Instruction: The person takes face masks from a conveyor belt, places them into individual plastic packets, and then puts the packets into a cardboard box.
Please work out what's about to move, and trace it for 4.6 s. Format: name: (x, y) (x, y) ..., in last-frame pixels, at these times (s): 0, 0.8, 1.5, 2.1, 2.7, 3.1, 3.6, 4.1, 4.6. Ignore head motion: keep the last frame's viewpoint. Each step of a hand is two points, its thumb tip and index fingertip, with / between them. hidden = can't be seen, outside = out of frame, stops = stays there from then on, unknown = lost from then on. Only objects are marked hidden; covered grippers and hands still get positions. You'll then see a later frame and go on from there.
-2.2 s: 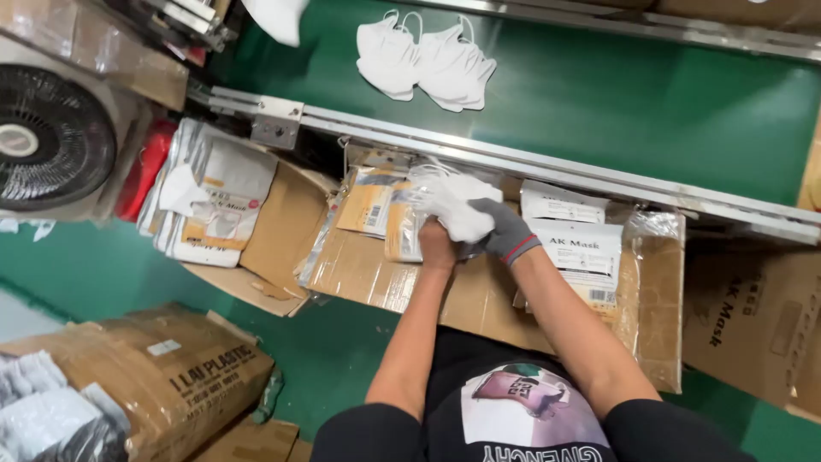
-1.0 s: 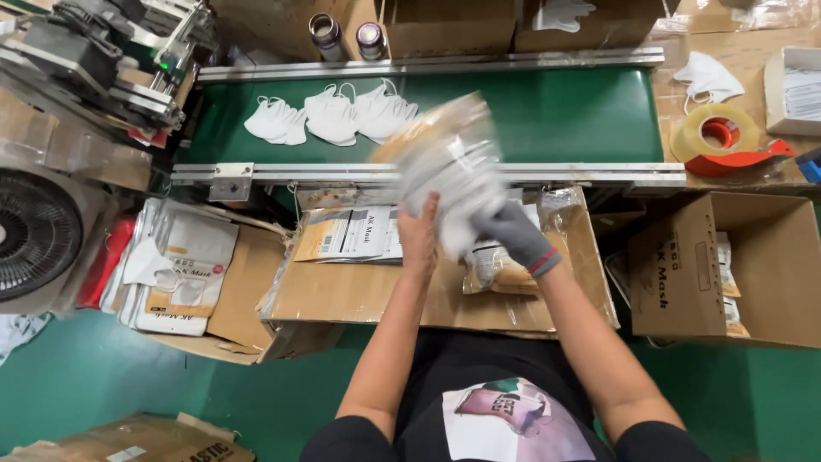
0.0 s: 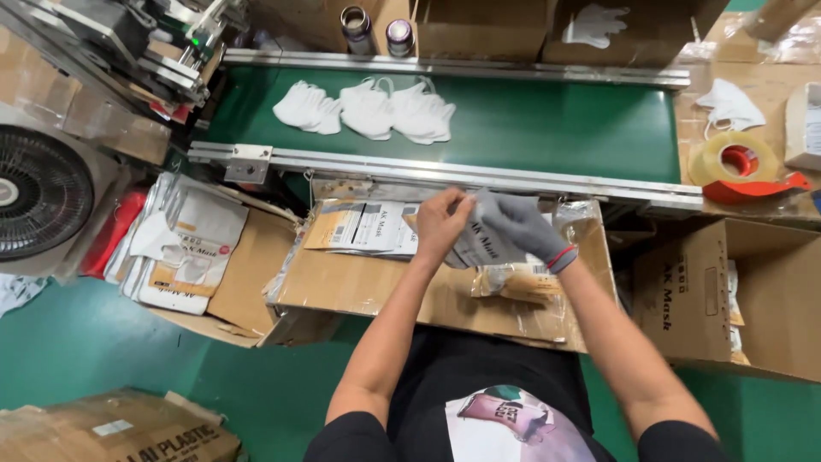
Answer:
white and orange AK Mask packet: (477, 234) (535, 208) (503, 212) outside (680, 288) (626, 287) (665, 295) (718, 259) (718, 259)
filled AK Mask packet: (516, 280) (516, 280) (519, 267) (790, 310) hidden hidden hidden hidden hidden
left hand: (471, 198)/(467, 200) (519, 216)/(492, 178) (521, 274)/(497, 222) (486, 172)/(486, 169) (659, 276)/(679, 280) (648, 288)/(658, 284) (637, 289)/(642, 289) (726, 218)/(728, 214) (430, 172)/(432, 166)
right hand: (485, 215)/(480, 204) (537, 205)/(561, 192) (510, 208)/(503, 210) outside (664, 312)/(680, 293) (677, 301)/(677, 301) (651, 302)/(655, 303) (700, 305)/(702, 307) (553, 139)/(575, 156)

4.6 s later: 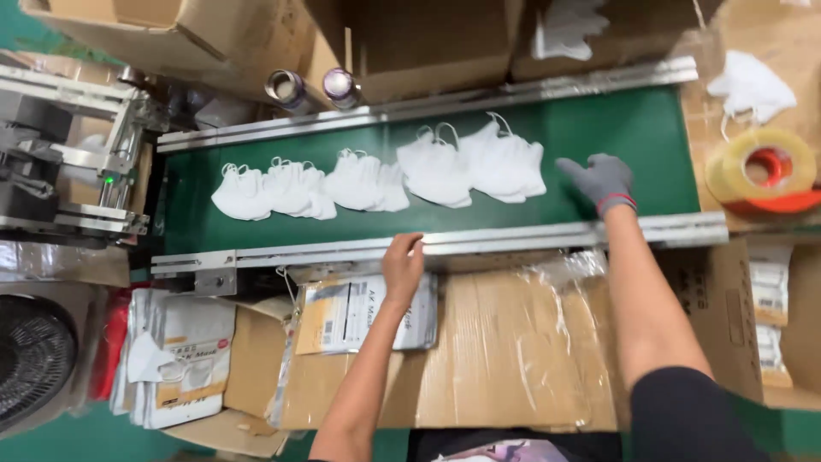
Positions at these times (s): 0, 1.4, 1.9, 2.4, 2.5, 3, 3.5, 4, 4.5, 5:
stack of white face masks: (470, 167) (438, 169) (340, 185) (360, 214) (377, 218) (384, 220) (490, 142) (429, 266) (405, 306) (434, 349)
white and orange AK Mask packet: (372, 314) (372, 314) (372, 314) (372, 314) (372, 314) (372, 314) (372, 314) (378, 309) (338, 349) (387, 337)
left hand: (419, 243)/(420, 235) (435, 222)/(414, 212) (385, 214)/(369, 195) (358, 226)/(349, 216) (377, 231)/(367, 221) (399, 243)/(368, 202) (377, 303)/(377, 305) (380, 291)/(383, 289) (386, 313)/(384, 309) (411, 315)/(403, 299)
right hand: (559, 164)/(587, 176) (448, 174)/(455, 163) (371, 194)/(375, 174) (402, 210)/(412, 172) (387, 233)/(388, 204) (403, 231)/(392, 184) (430, 205)/(435, 182) (440, 263)/(443, 241) (420, 296)/(418, 278) (442, 317)/(430, 294)

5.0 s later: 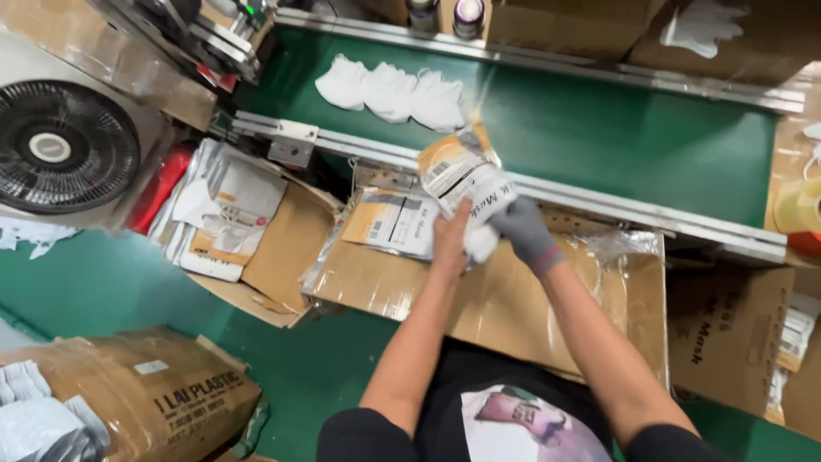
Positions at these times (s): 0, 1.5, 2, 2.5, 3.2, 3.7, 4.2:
white and orange AK Mask packet: (466, 177) (528, 245) (520, 233) stops
stack of white face masks: (393, 94) (393, 94) (477, 97) (502, 95) (517, 90) (454, 120) (419, 126)
left hand: (469, 194)/(461, 184) (472, 199)/(463, 190) (433, 97)/(412, 92) (406, 90)/(381, 74) (400, 87)/(392, 81) (444, 124)/(430, 93) (425, 119)/(414, 104)
right hand: (489, 215)/(483, 193) (547, 204)/(567, 200) (476, 93)/(488, 89) (506, 86)/(509, 80) (517, 85)/(523, 74) (471, 104)/(486, 59) (459, 119)/(447, 90)

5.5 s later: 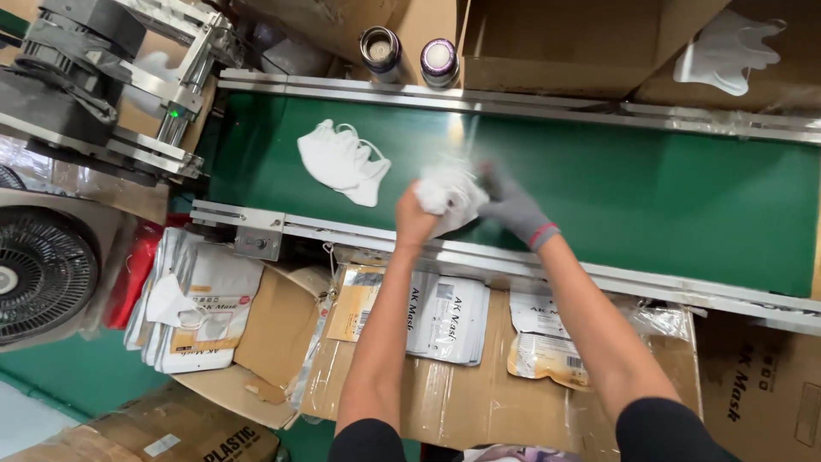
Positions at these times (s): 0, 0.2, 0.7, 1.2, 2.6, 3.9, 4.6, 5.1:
stack of white face masks: (449, 195) (463, 190) (470, 225) (474, 270) (485, 300) (487, 301) (417, 323) (495, 381)
white and orange AK Mask packet: (439, 317) (439, 317) (439, 317) (439, 317) (436, 304) (429, 303) (388, 317) (443, 320)
left hand: (449, 205)/(439, 181) (458, 206)/(433, 184) (476, 237)/(454, 195) (422, 308)/(423, 306) (428, 280)/(424, 278) (417, 287)/(417, 284) (420, 308)/(419, 306) (498, 309)/(494, 307)
right hand: (478, 210)/(474, 167) (466, 217)/(485, 177) (479, 231)/(477, 192) (492, 250)/(491, 232) (510, 279)/(508, 263) (501, 284)/(504, 267) (438, 305)/(433, 293) (483, 322)/(494, 298)

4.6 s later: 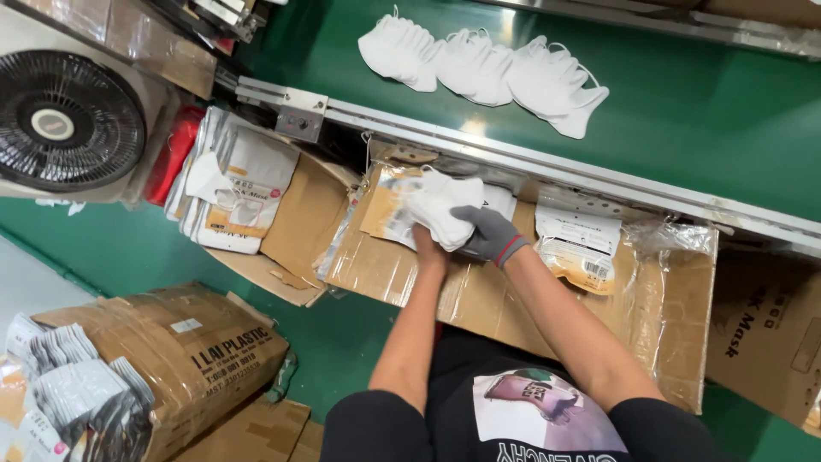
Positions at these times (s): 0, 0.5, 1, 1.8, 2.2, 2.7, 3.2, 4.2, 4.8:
stack of white face masks: (443, 205) (506, 253) hidden hidden hidden hidden hidden hidden hidden
white and orange AK Mask packet: (408, 216) (461, 202) (509, 173) (548, 242) (536, 271) (566, 288) stops
stack of white face masks: (488, 71) (488, 71) (488, 71) (488, 71) (488, 71) (640, 43) (579, 5) outside (498, 38)
left hand: (438, 216)/(437, 215) (521, 203)/(517, 202) (528, 224)/(541, 243) (550, 243)/(540, 240) (512, 235)/(501, 227) (558, 119)/(553, 97) (563, 118)/(560, 111) (449, 57)/(439, 60) (477, 92)/(468, 78)
right hand: (459, 208)/(453, 200) (500, 228)/(513, 208) (522, 221)/(524, 201) (541, 237)/(548, 240) (589, 275)/(602, 272) (618, 93)/(666, 94) (552, 81)/(574, 73) (590, 39)/(592, 28) (517, 82)/(509, 55)

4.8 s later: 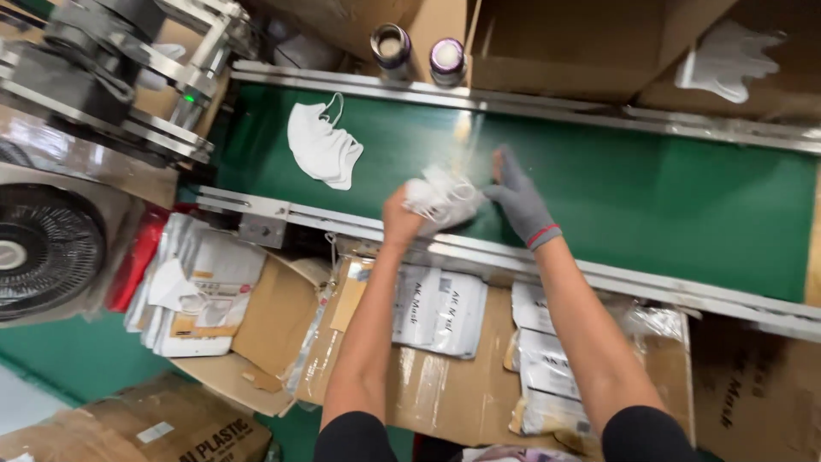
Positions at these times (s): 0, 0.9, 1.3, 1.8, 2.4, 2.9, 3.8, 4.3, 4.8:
stack of white face masks: (444, 199) (489, 224) (450, 238) (321, 288) (411, 321) (486, 356) (498, 267) (462, 231) (459, 283)
small pile of white face masks: (323, 144) (323, 144) (323, 144) (321, 156) (506, 212) (581, 226) stops
left hand: (440, 208)/(431, 193) (485, 244)/(474, 195) (477, 245)/(467, 221) (350, 294)/(346, 282) (437, 308)/(436, 299) (467, 324)/(467, 310) (486, 252)/(482, 235) (467, 243)/(460, 216) (422, 300)/(424, 300)
right hand: (477, 202)/(468, 173) (492, 231)/(506, 182) (486, 238)/(480, 202) (318, 205)/(317, 149) (497, 237)/(505, 198) (602, 189)/(597, 176) (505, 229)/(493, 228) (472, 238)/(471, 205) (482, 262)/(479, 244)

